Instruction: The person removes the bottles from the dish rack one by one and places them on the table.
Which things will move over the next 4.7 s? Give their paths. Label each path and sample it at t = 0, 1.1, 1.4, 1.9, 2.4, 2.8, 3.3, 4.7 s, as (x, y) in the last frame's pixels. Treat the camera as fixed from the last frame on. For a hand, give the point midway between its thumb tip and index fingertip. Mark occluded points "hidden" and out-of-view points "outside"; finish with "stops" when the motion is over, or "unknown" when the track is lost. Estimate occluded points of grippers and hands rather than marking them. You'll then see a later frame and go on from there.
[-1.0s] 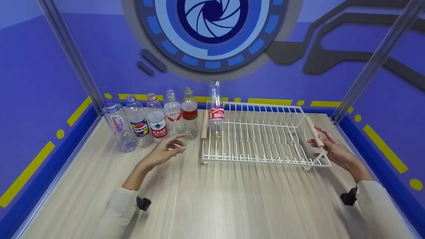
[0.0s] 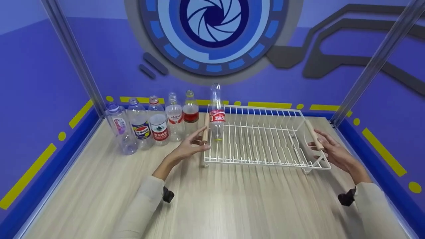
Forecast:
clear bottle with red Coca-Cola label and yellow neck ring: (217, 114) (217, 114) (217, 114) (217, 114) (218, 115) (218, 114) (227, 116) (243, 122)
right hand: (318, 138) (265, 114) (244, 118) (225, 120) (223, 122) (227, 119) (236, 125) (260, 126)

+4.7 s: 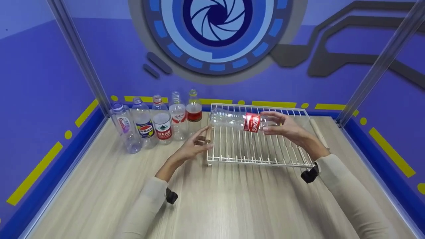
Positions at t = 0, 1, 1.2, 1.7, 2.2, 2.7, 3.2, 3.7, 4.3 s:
clear bottle with red Coca-Cola label and yellow neck ring: (246, 121) (241, 141) (242, 141) (240, 145) (211, 133) (176, 119) (139, 115) (112, 118) (94, 128)
left hand: (213, 138) (220, 146) (221, 150) (218, 150) (193, 146) (165, 140) (141, 139) (126, 137) (112, 143)
right hand: (264, 125) (260, 139) (261, 140) (266, 138) (292, 135) (313, 130) (318, 129) (320, 135) (321, 137)

